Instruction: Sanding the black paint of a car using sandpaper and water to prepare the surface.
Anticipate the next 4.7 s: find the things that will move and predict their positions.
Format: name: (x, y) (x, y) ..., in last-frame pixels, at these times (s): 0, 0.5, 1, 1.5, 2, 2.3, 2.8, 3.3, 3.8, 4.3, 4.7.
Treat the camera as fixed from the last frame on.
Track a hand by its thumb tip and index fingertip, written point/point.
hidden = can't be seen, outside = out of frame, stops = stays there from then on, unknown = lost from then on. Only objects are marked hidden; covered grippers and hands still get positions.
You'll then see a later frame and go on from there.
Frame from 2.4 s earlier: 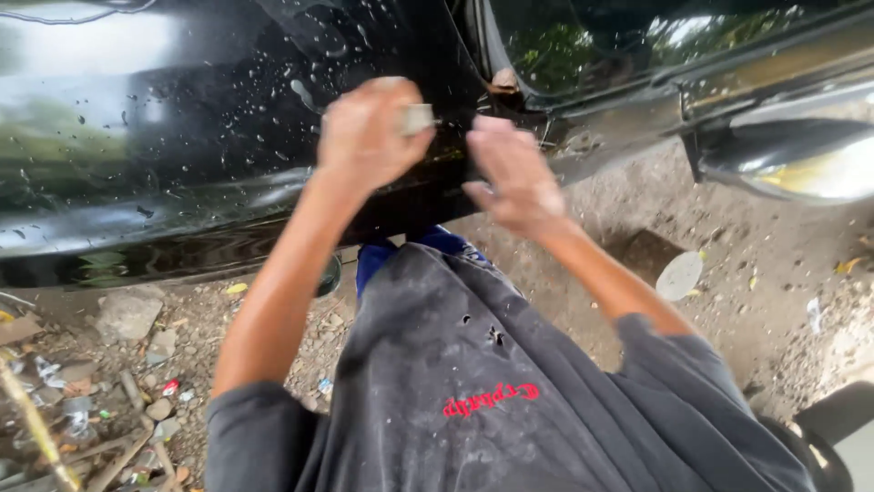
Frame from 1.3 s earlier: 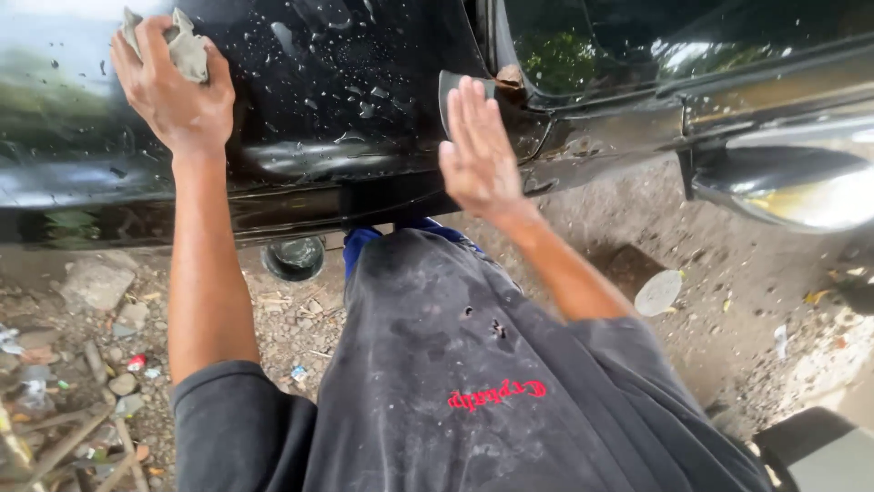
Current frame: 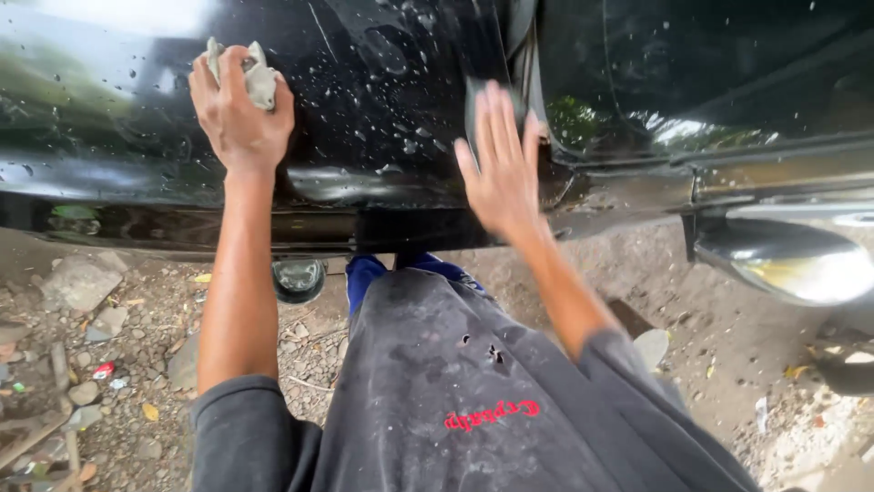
gray-green sandpaper piece: (483, 112) (498, 149) (534, 174) (551, 179) (548, 184) (409, 169) (443, 87) (423, 127) (411, 169) (425, 184) (438, 137)
crumpled beige wet rag: (250, 78) (259, 75) (261, 62) (258, 67) (256, 86) (260, 86) (251, 83) (243, 93) (243, 93) (242, 100) (246, 99)
left hand: (267, 84)/(245, 58) (278, 79)/(251, 50) (278, 78)/(257, 48) (279, 72)/(250, 46) (276, 79)/(237, 49) (280, 76)/(246, 48) (272, 88)/(241, 60) (265, 95)/(229, 65) (266, 99)/(229, 73) stops
right hand: (460, 149)/(486, 98) (485, 170)/(512, 118) (500, 207)/(525, 162) (509, 202)/(534, 161) (500, 213)/(519, 172) (408, 209)/(416, 158) (420, 127)/(445, 73) (403, 162)/(425, 104) (400, 195)/(411, 133) (409, 200)/(422, 140) (421, 167)/(444, 107)

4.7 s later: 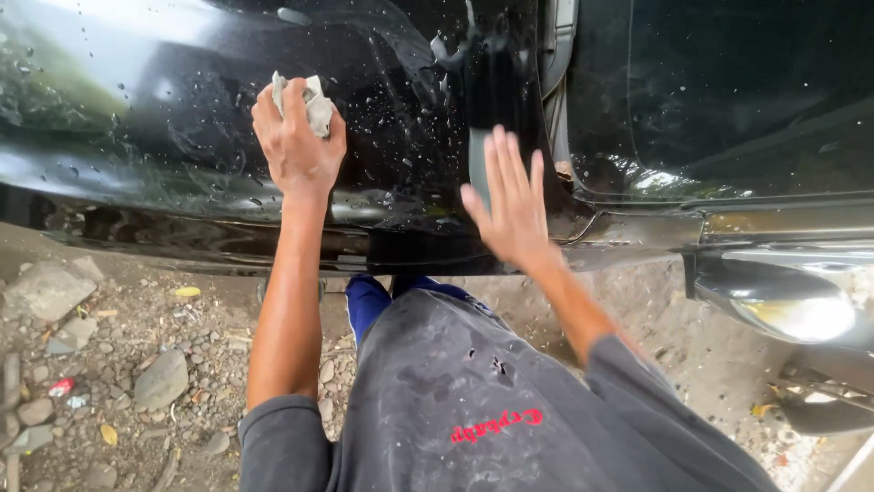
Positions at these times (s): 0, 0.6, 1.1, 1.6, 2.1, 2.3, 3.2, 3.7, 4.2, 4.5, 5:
gray-green sandpaper piece: (488, 161) (525, 154) (518, 123) (506, 86) (482, 45) (464, 151) (466, 217) (333, 216) (319, 186) (360, 197) (422, 215)
crumpled beige wet rag: (310, 104) (317, 98) (319, 114) (313, 109) (311, 105) (309, 112) (458, 257) (497, 204) (441, 160) (346, 194) (467, 96)
left hand: (328, 107)/(302, 80) (333, 105)/(306, 75) (334, 114)/(309, 85) (330, 116)/(304, 85) (332, 120)/(304, 89) (324, 115)/(295, 83) (405, 173)/(458, 172) (325, 221)/(303, 185) (378, 178)/(309, 149) (357, 194)/(290, 152) (417, 219)/(379, 176)
right hand: (467, 187)/(496, 134) (496, 169)/(533, 122) (491, 139)/(529, 93) (484, 113)/(518, 67) (456, 94)/(490, 43) (440, 169)/(469, 113) (480, 183)/(442, 166) (474, 223)/(476, 184) (404, 164)/(411, 152) (322, 204)/(328, 192) (454, 103)/(462, 77)

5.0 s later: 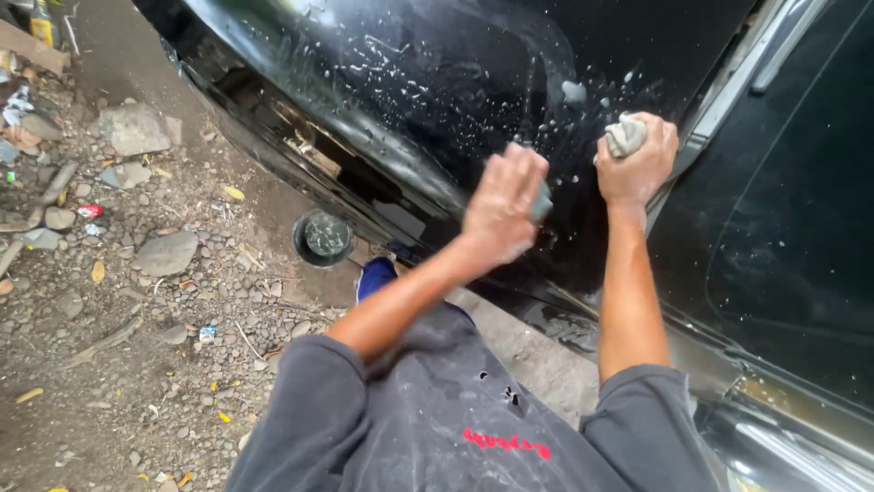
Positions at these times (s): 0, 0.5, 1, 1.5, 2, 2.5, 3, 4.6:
gray-green sandpaper piece: (533, 198) (556, 173) (593, 125) (583, 142) (546, 160) (502, 191) (472, 197) hidden
crumpled beige wet rag: (625, 135) (639, 145) (656, 141) (650, 140) (630, 136) (633, 151) (644, 148) (334, 152)
left hand: (525, 201)/(525, 147) (565, 194)/(569, 135) (588, 168)/(598, 109) (590, 178)/(591, 117) (548, 191)/(546, 134) (485, 184)/(483, 130) (465, 191)/(447, 135) (289, 104)/(291, 91)
right hand: (611, 135)/(634, 118) (628, 138)/(648, 120) (638, 138)/(666, 121) (632, 137)/(660, 119) (602, 140)/(642, 123) (613, 145)/(646, 124) (624, 154)/(653, 128) (327, 141)/(344, 147)

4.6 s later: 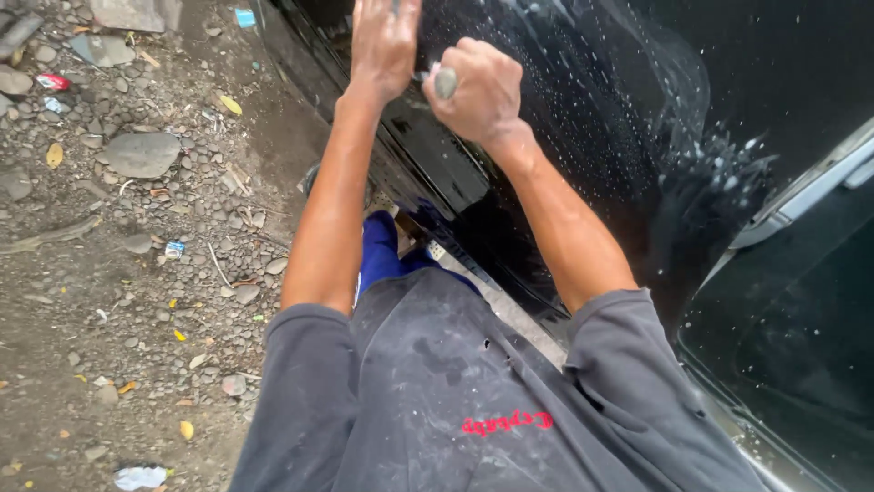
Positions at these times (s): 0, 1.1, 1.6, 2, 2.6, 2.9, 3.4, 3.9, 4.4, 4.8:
crumpled beige wet rag: (444, 82) (658, 99) (650, 101) (656, 104) (657, 104) (662, 106) (665, 105) (674, 101) (678, 105) (670, 103)
left hand: (392, 4)/outside outside outside outside outside outside outside outside outside outside
right hand: (440, 67)/(458, 79) (642, 85)/(648, 93) (638, 92)/(640, 95) (641, 92)/(644, 100) (645, 87)/(651, 93) (646, 86)/(651, 97) (652, 87)/(657, 94) (660, 87)/(667, 94) (654, 93)/(707, 71) (643, 117)/(681, 87)

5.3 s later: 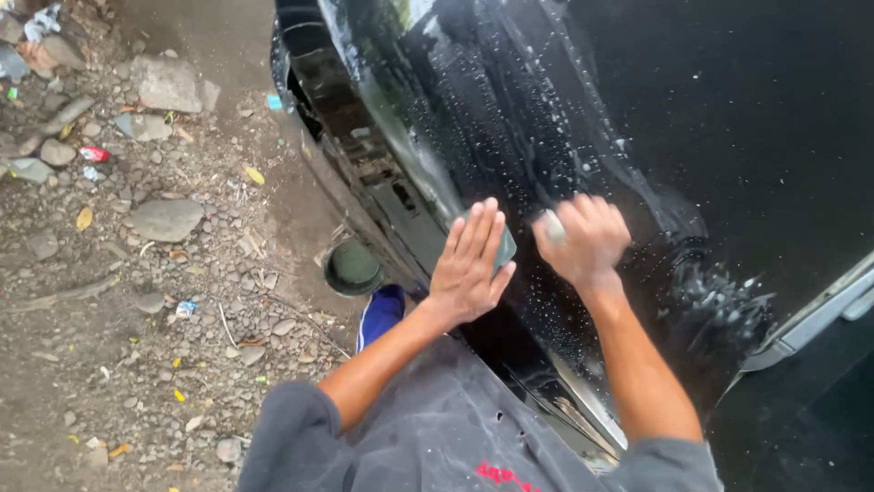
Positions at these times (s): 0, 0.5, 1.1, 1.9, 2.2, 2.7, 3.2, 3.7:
gray-green sandpaper piece: (497, 246) (565, 299) (541, 180) (472, 154) (543, 284) (602, 329) (537, 330) (472, 331)
crumpled beige wet rag: (553, 228) (572, 205) (657, 258) (666, 265) (675, 277) (698, 409) (587, 362) (466, 379)
left hand: (510, 263)/(494, 211) (592, 326)/(589, 270) (543, 186)/(541, 156) (512, 191)/(505, 138) (548, 293)/(565, 259) (594, 347)/(613, 303) (458, 206)/(445, 180) (450, 382)/(445, 332)
right hand: (545, 212)/(564, 227) (556, 191)/(576, 199) (641, 242)/(649, 248) (652, 247)/(660, 253) (662, 269)/(672, 270) (680, 404)/(724, 402) (571, 352)/(592, 341) (492, 379)/(493, 337)

